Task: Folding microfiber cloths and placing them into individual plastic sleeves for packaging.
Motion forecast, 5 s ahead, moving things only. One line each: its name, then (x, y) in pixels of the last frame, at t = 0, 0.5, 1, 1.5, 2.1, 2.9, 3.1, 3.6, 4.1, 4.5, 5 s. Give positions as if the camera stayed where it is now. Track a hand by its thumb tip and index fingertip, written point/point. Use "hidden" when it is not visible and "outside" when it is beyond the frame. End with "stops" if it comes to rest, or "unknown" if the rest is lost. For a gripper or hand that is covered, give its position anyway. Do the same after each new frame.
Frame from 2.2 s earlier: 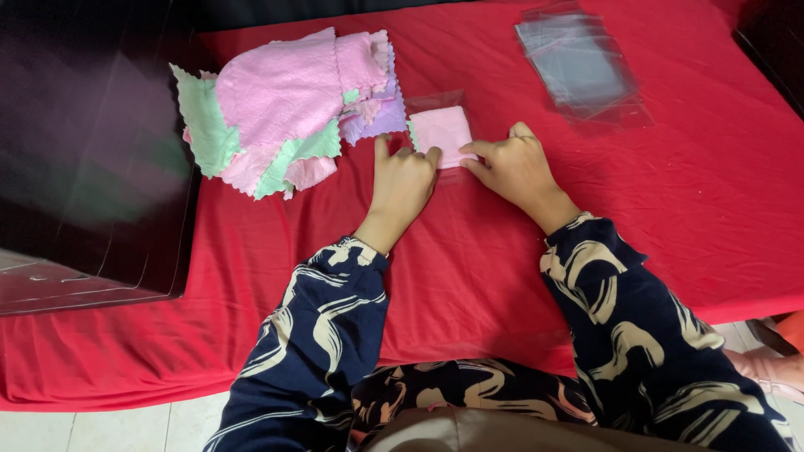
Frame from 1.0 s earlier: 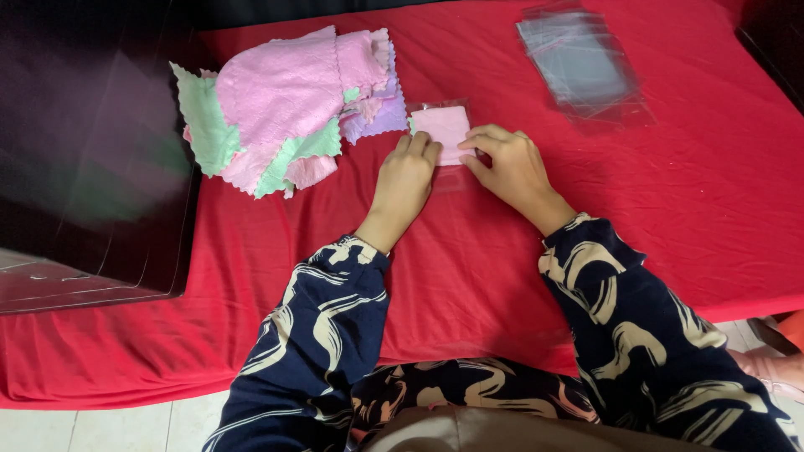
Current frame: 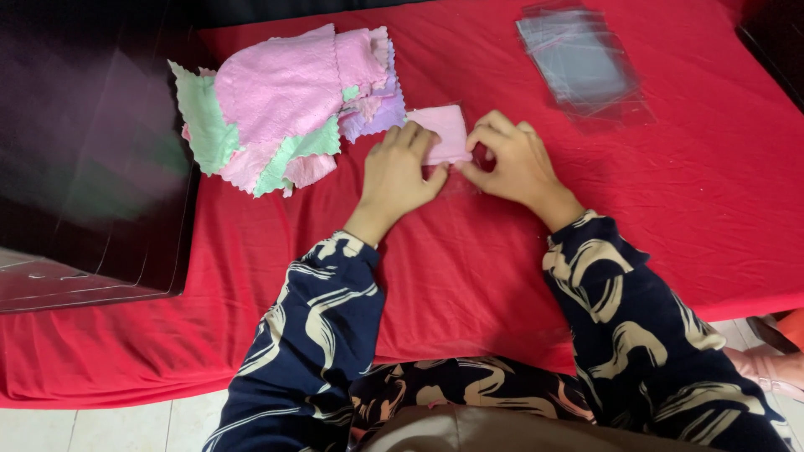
folded pink cloth in clear plastic sleeve: (440, 133) (440, 136) (451, 129) (448, 144) (450, 131) (457, 99) (450, 95) (451, 86) (479, 131) (477, 154) (470, 163)
left hand: (445, 170)/(435, 144) (401, 160)/(401, 154) (412, 127)/(408, 125) (418, 152)/(415, 128) (418, 167)/(422, 119) (411, 136)/(421, 93) (408, 135)/(416, 91) (411, 128)/(416, 90) (430, 158)/(434, 95) (462, 150)/(454, 128) (453, 144)/(449, 135)
right hand: (465, 165)/(473, 152) (479, 155)/(475, 143) (488, 122)/(497, 119) (484, 154)/(479, 131) (480, 157)/(485, 117) (487, 131)/(491, 105) (478, 148)/(485, 101) (486, 136)/(498, 82) (492, 121)/(492, 96) (482, 131)/(473, 127) (479, 131)/(471, 137)

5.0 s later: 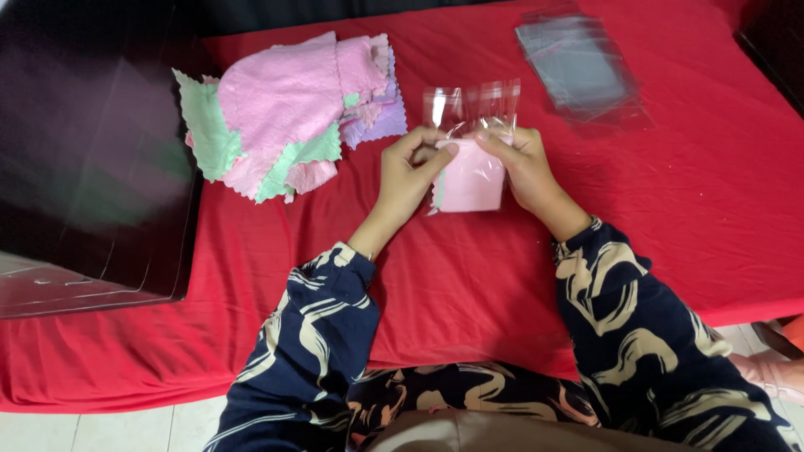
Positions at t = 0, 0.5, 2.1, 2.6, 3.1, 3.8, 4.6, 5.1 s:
folded pink cloth in clear plastic sleeve: (470, 168) (465, 169) (356, 58) hidden hidden hidden hidden hidden
pink and lavender two-sided microfiber cloth: (288, 89) (288, 89) (288, 89) (288, 89) (288, 89) (289, 89) (342, 32) (456, 104)
left hand: (453, 150)/(449, 141) (451, 152)/(449, 143) (327, 81)/(279, 32) unknown
right hand: (479, 137)/(470, 143) (474, 135)/(467, 137) (491, 129)/(469, 133) (489, 131)/(468, 135) (485, 136)/(465, 137) (484, 133)/(463, 134) (482, 139)/(465, 137) (499, 113)/(487, 107)

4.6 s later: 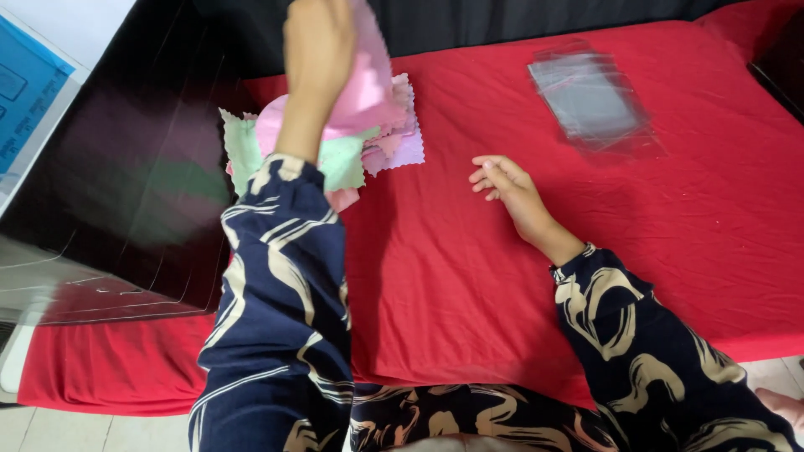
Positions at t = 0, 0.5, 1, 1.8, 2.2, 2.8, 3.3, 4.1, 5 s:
pink and lavender two-sided microfiber cloth: (361, 73) (463, 133) (463, 190) (465, 189) (464, 188) (462, 188) (464, 189) (465, 191) (464, 198)
left hand: outside/(336, 20) (391, 50)/(399, 39) (402, 177)/(400, 159) (415, 216)/(387, 175) (429, 238)/(424, 222) (422, 232)/(420, 229) (420, 238)/(419, 234) (456, 204)/(456, 179) (415, 191)/(412, 163)
right hand: (489, 164)/(474, 163) (504, 141)/(495, 136) (518, 159)/(521, 133) (536, 183)/(530, 145) (521, 180)/(532, 165) (516, 230)/(518, 220) (533, 231)/(536, 224) (464, 198)/(462, 173) (490, 176)/(504, 148)

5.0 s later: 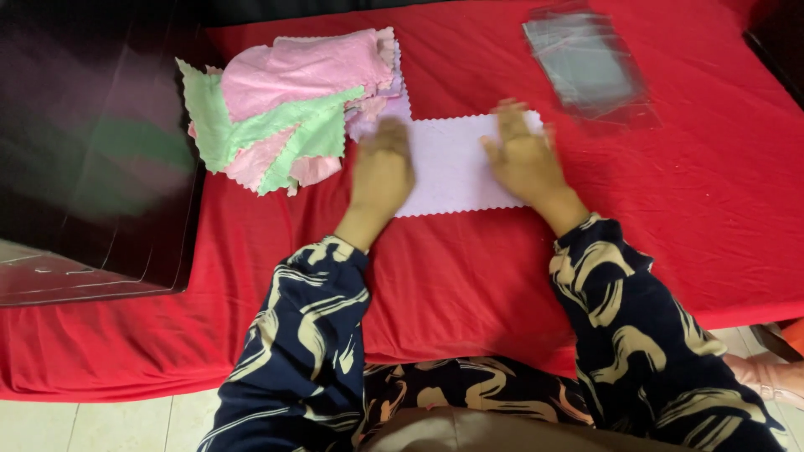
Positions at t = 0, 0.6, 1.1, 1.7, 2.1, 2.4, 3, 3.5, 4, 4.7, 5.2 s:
pink and lavender two-sided microfiber cloth: (459, 166) (457, 159) (456, 162) (464, 161) (455, 74) (448, 134) (458, 159) stops
left hand: (406, 157)/(403, 126) (442, 166)/(435, 137) (407, 147)/(390, 121) (378, 142)/(369, 140) (366, 124)/(359, 113) (374, 174)/(375, 170) (395, 146)/(375, 164) (436, 165)/(429, 136) (389, 154)/(367, 138) (387, 154)/(393, 139) (430, 159)/(430, 136)
right hand: (486, 142)/(501, 112) (457, 156)/(459, 128) (486, 135)/(501, 108) (524, 125)/(537, 118) (561, 83)/(582, 81) (542, 159)/(547, 152) (538, 151)/(537, 146) (463, 155)/(460, 127) (521, 140)/(547, 109) (515, 144)/(525, 115) (477, 150)/(472, 123)

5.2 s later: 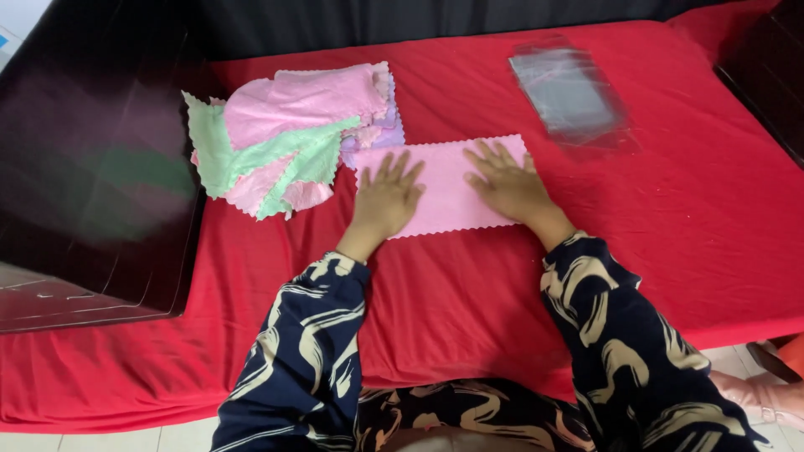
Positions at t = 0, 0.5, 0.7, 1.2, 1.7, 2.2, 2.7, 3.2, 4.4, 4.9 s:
pink and lavender two-sided microfiber cloth: (447, 187) (447, 187) (447, 187) (447, 187) (447, 187) (447, 187) (461, 186) (467, 183) (474, 183) (476, 182)
left hand: (422, 186)/(422, 164) (391, 182)/(382, 154) (442, 204)/(439, 175) (387, 176)/(371, 157) (372, 193)/(369, 162) (380, 185)/(373, 159) (408, 175)/(398, 145) (403, 163)/(401, 139) (438, 186)/(422, 160) (436, 184)/(415, 157)
right hand: (467, 176)/(462, 151) (490, 157)/(504, 137) (441, 192)/(441, 165) (486, 162)/(503, 137) (488, 162)/(508, 138) (488, 162)/(507, 139) (439, 173)/(439, 146) (422, 199)/(413, 163) (464, 201)/(452, 168) (459, 210)/(453, 172)

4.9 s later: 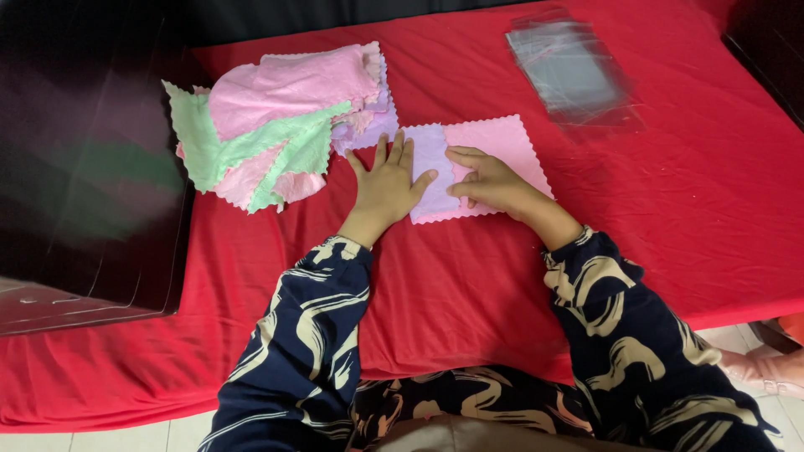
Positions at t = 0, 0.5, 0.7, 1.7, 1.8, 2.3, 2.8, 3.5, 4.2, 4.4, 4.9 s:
left hand: (431, 170)/(410, 143) (428, 164)/(407, 137) (429, 176)/(407, 144) (435, 153)/(419, 131) (440, 152)/(426, 129) (448, 157)/(430, 134) (446, 152)/(423, 131) (459, 204)/(435, 179) (448, 171)/(423, 148) (457, 209)/(434, 181) (448, 159)/(423, 138)

